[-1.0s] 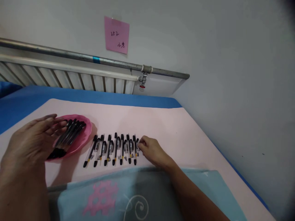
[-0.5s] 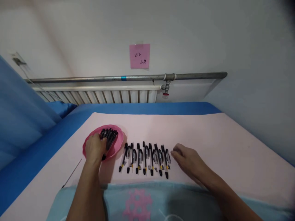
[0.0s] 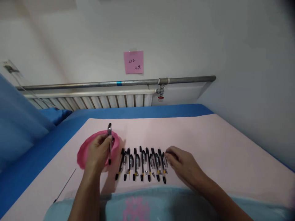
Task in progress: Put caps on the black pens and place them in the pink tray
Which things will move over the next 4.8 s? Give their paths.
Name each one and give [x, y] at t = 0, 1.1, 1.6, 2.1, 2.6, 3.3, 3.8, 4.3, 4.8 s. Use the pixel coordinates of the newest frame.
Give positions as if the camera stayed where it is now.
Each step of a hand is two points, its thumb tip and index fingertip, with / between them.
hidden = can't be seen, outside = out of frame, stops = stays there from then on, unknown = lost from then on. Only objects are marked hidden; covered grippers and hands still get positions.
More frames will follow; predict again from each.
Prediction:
black pen with clear barrel: [110, 144] [159, 174] [162, 177] [158, 168] [159, 168] [158, 162] [167, 153] [177, 163] [171, 166]
thin black pen refill: hidden hidden hidden hidden hidden [141, 148] [121, 144] [129, 150] [143, 154]
clear pen cap with black clip: [110, 129] hidden hidden hidden hidden [128, 150] [113, 148] [119, 151] hidden
left hand: [113, 137]/[112, 137] [148, 148]/[152, 147] [147, 149]/[150, 148] [143, 146]/[146, 146] [143, 146]/[146, 145] [132, 138]/[132, 138] [115, 136]/[114, 136] [122, 138]/[122, 138] unknown
right hand: [165, 154]/[165, 159] [158, 172]/[154, 177] [158, 177]/[161, 174] [159, 165]/[157, 168] [158, 162]/[155, 170] [159, 161]/[162, 164] [171, 153]/[171, 157] [177, 160]/[176, 162] [171, 160]/[170, 163]

